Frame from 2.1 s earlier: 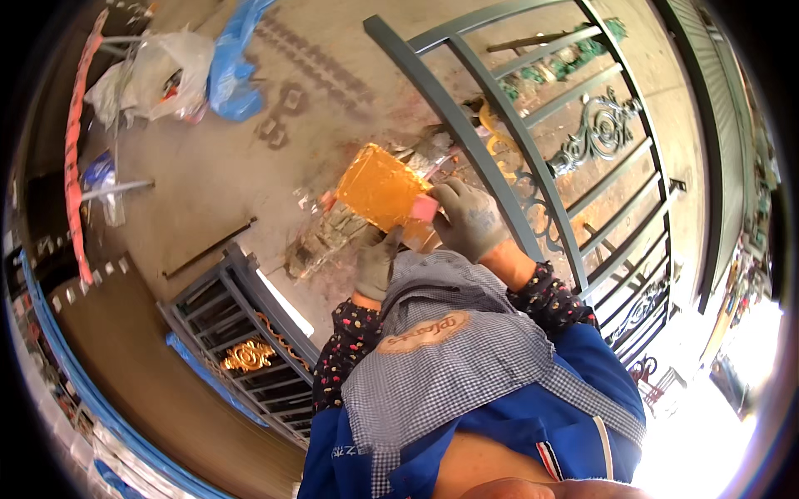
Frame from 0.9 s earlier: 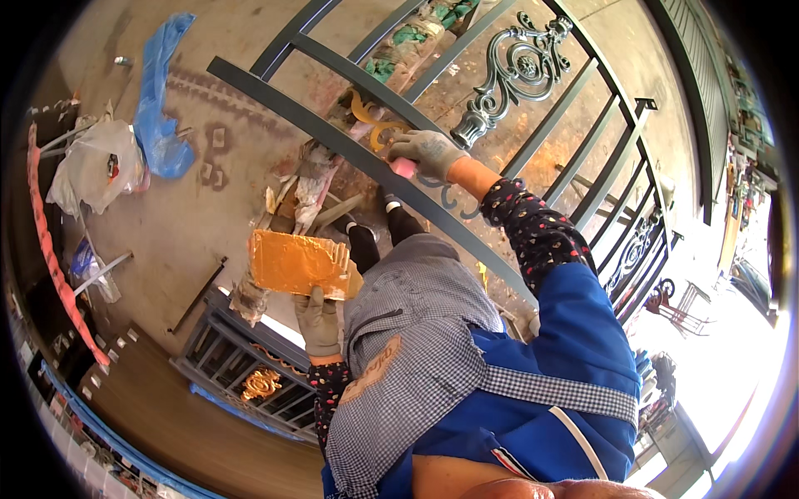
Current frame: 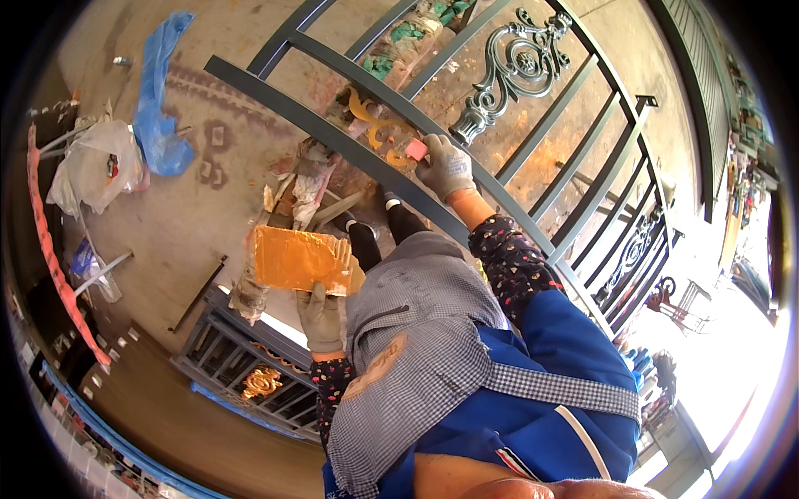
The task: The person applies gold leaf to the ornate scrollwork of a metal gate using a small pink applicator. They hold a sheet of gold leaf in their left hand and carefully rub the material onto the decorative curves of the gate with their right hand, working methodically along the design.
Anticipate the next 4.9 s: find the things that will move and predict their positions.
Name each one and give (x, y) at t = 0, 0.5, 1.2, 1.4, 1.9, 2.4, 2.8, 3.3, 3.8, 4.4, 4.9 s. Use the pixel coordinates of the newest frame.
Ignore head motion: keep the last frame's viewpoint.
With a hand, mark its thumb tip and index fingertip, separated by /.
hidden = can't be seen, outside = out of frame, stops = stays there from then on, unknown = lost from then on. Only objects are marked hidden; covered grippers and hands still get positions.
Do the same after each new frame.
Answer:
gold-coated cardboard sheet: (306, 261) (301, 258) (302, 254) (297, 251) (298, 241) (288, 226) (272, 225) (265, 230) (262, 234) (267, 238) (267, 244)
pink sponge applicator: (416, 150) (428, 165) (433, 184) (442, 193) (453, 179) (460, 174) (439, 152) (450, 164) (453, 173) (461, 190) (442, 198)
left hand: (317, 289)/(311, 265) (313, 285)/(308, 262) (309, 282)/(307, 260) (307, 280)/(306, 260) (301, 271)/(300, 250) (286, 257)/(286, 232) (271, 255)/(273, 232) (265, 259)/(266, 239) (264, 264)/(265, 243) (266, 268)/(269, 246) (268, 274)/(267, 250)
right hand: (424, 163)/(428, 146) (427, 174)/(437, 160) (449, 191)/(435, 175) (450, 195)/(442, 179) (453, 190)/(462, 177) (450, 178)/(463, 180) (433, 158)/(446, 161) (440, 167)/(452, 172) (441, 173)/(454, 178) (447, 192)/(462, 195) (447, 205)/(447, 188)

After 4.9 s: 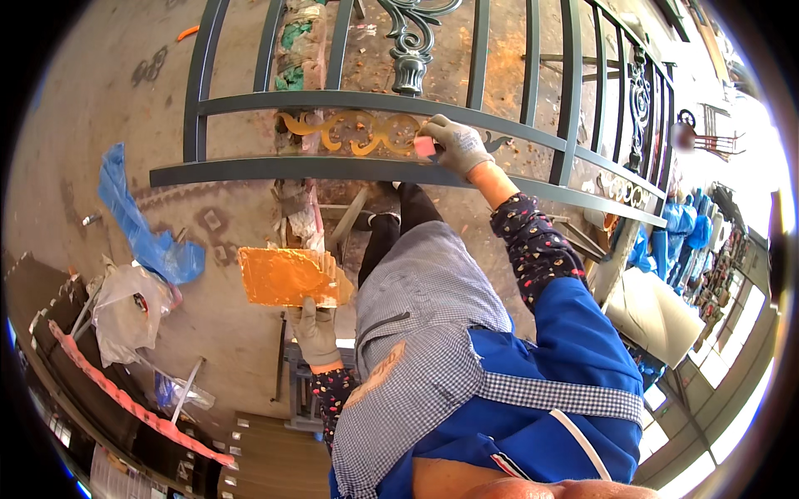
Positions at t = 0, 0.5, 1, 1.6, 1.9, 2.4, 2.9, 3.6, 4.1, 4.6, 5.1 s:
gold-coated cardboard sheet: (293, 277) (308, 281) (320, 282) (361, 235) (387, 230) (395, 228) (348, 279) (327, 294) (324, 304) (328, 308) (335, 313)
pink sponge applicator: (424, 146) (430, 156) (446, 139) (452, 145) (456, 154) (407, 192) (350, 250) (330, 263) (325, 273) (327, 277) (334, 283)
left hand: (308, 302)/(297, 282) (322, 304)/(309, 286) (339, 304)/(326, 285) (384, 262)/(371, 242) (406, 254)/(396, 234) (417, 253)/(403, 230) (371, 297)/(357, 278) (352, 308)/(335, 292) (351, 318)/(331, 302) (352, 321)/(334, 305) (358, 327)/(341, 311)
right hand: (432, 149)/(424, 134) (443, 147)/(423, 145) (457, 140)/(437, 130) (456, 154)/(448, 131) (464, 160)/(453, 137) (427, 221)/(409, 202) (423, 159)/(419, 134) (348, 143)/(346, 111) (406, 131)/(395, 114) (371, 160)/(346, 156) (393, 147)/(368, 135)

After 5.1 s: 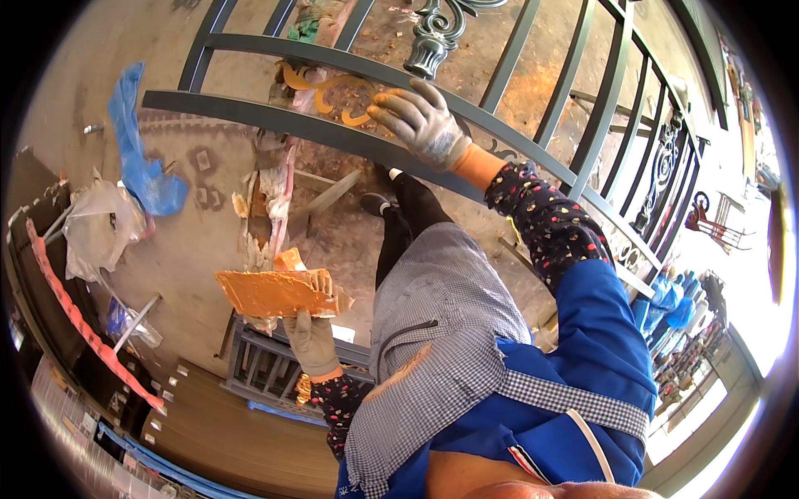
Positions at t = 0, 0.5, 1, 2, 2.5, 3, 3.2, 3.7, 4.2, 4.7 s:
gold-coated cardboard sheet: (282, 293) (283, 293) (286, 299) (283, 298) (300, 293) (317, 298) (329, 296) (347, 292) (339, 293) (323, 297)
pink sponge applicator: (290, 261) (289, 261) (292, 268) (288, 268) hidden hidden hidden (445, 198) (430, 234) (392, 252)
left hand: (303, 315)/(290, 293) (302, 315)/(290, 292) (305, 318)/(294, 296) (305, 321)/(293, 297) (322, 322)/(318, 298) (337, 329)/(329, 305) (349, 329)/(339, 302) (368, 321)/(357, 294) (366, 321)/(353, 289) (352, 329)/(347, 290)
right hand: (393, 131)/(368, 110) (377, 145)/(347, 128) (413, 110)/(385, 91) (381, 124)/(355, 100) (359, 278)/(334, 267) (355, 288)/(332, 271) (366, 274)/(348, 267) (459, 210)/(435, 179) (454, 226)/(425, 224) (418, 238)/(386, 247)

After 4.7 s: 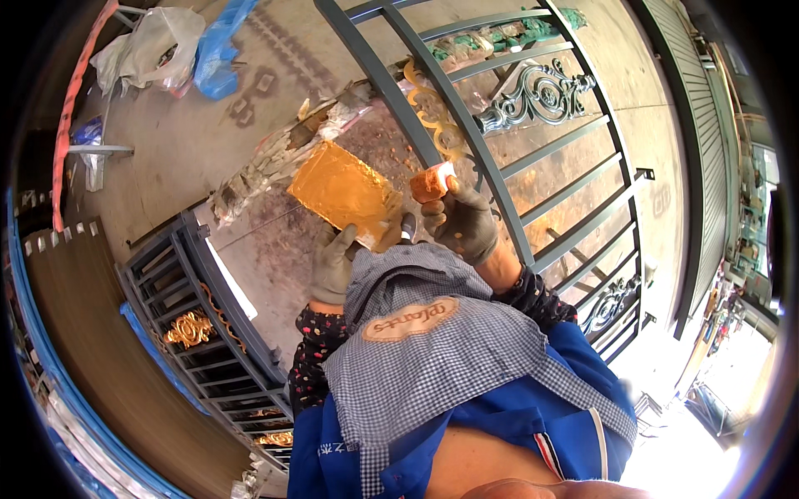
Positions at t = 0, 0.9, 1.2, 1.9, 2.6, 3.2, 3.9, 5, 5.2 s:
gold-coated cardboard sheet: (346, 193) (363, 187) (362, 187) (362, 199) (339, 214) (340, 211) (342, 210) (350, 192) (349, 175)
pink sponge applicator: (432, 182) (400, 201) (397, 218) (505, 172) (448, 170) (450, 173) (467, 206) (478, 216) (488, 219)
left hand: (351, 227)/(359, 207) (381, 231)/(386, 215) (379, 231)/(383, 215) (370, 234)/(370, 214) (346, 243)/(340, 224) (346, 242)/(339, 221) (349, 240)/(342, 221) (350, 224)/(345, 201) (348, 207)/(344, 183)
right hand: (455, 182)/(430, 178) (405, 214)/(401, 185) (406, 226)/(397, 200) (498, 184)/(510, 161) (457, 178)/(447, 160) (456, 182)/(451, 163) (474, 210)/(462, 196) (480, 222)/(481, 208) (485, 226)/(493, 213)

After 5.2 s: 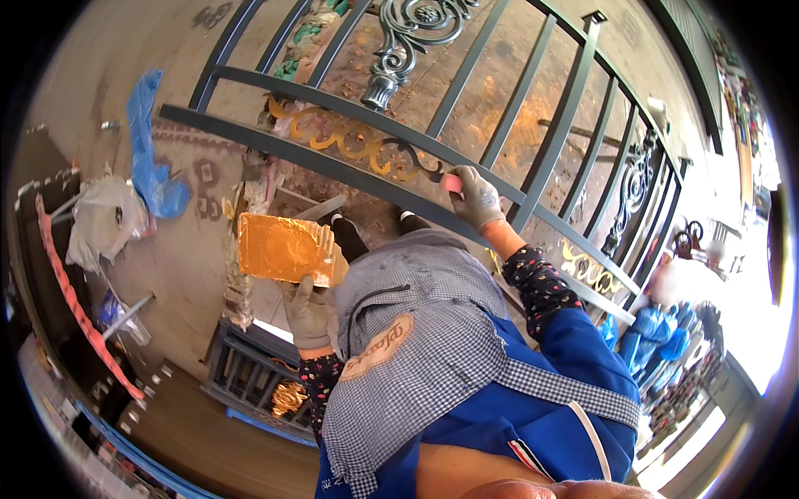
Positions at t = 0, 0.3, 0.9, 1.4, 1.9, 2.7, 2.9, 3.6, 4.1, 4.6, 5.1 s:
gold-coated cardboard sheet: (290, 249) (269, 219) (246, 188) (249, 188) (246, 187) (246, 186) (244, 185) (237, 189) stops
pink sponge applicator: (451, 182) (430, 178) (448, 183) (473, 186) (471, 182) (448, 165) (460, 174) (434, 173) (424, 158) (432, 158) (438, 161)
left hand: (305, 280)/(293, 256) (275, 254)/(271, 231) (244, 226)/(247, 199) (246, 225)/(246, 195) (243, 227)/(244, 196) (242, 225)/(245, 196) (240, 224)/(242, 193) (233, 226)/(236, 199) (230, 226)/(232, 199) unknown
right hand: (453, 190)/(453, 173) (429, 186)/(435, 169) (446, 187)/(459, 178) (461, 183)/(480, 187) (458, 178)/(477, 184) (439, 165)/(457, 172) (447, 169)/(464, 177) (425, 173)/(444, 169) (414, 160)/(432, 160) (416, 155)/(435, 160) (423, 159)/(442, 165)

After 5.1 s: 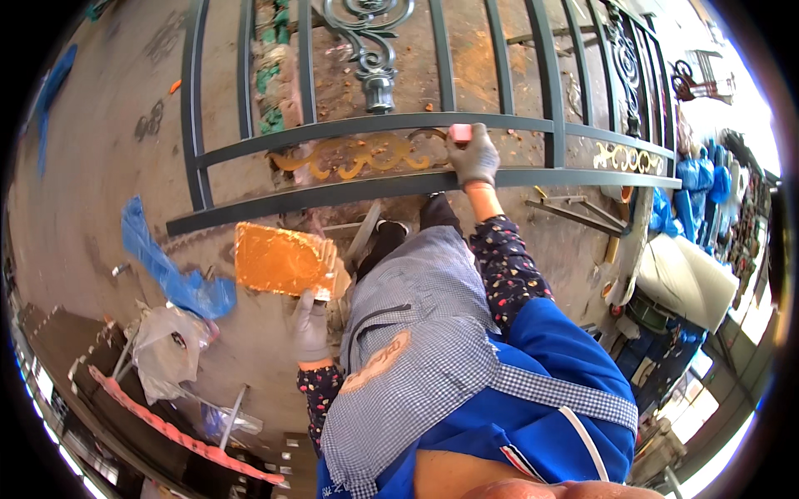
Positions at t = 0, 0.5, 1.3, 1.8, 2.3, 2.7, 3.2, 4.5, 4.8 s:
gold-coated cardboard sheet: (288, 261) (307, 244) (320, 252) (329, 251) (323, 251) (321, 251) (318, 253) (324, 279) (345, 291)
pink sponge applicator: (459, 132) (353, 249) (371, 262) (466, 145) (435, 138) (437, 135) (430, 135) (435, 166) (423, 158)
left hand: (307, 294)/(299, 271) (336, 277)/(328, 255) (351, 284)/(346, 266) (346, 285)/(337, 264) (342, 286)/(330, 262) (339, 284)/(329, 262) (335, 285)/(328, 263) (350, 304)/(336, 284) (376, 311)/(358, 295)
right hand: (446, 137)/(465, 134) (353, 260)/(348, 234) (369, 274)/(371, 246) (453, 149)/(472, 141) (426, 143)/(445, 133) (429, 141)/(447, 131) (421, 140)/(437, 133) (439, 162)/(420, 162) (432, 156)/(413, 158)

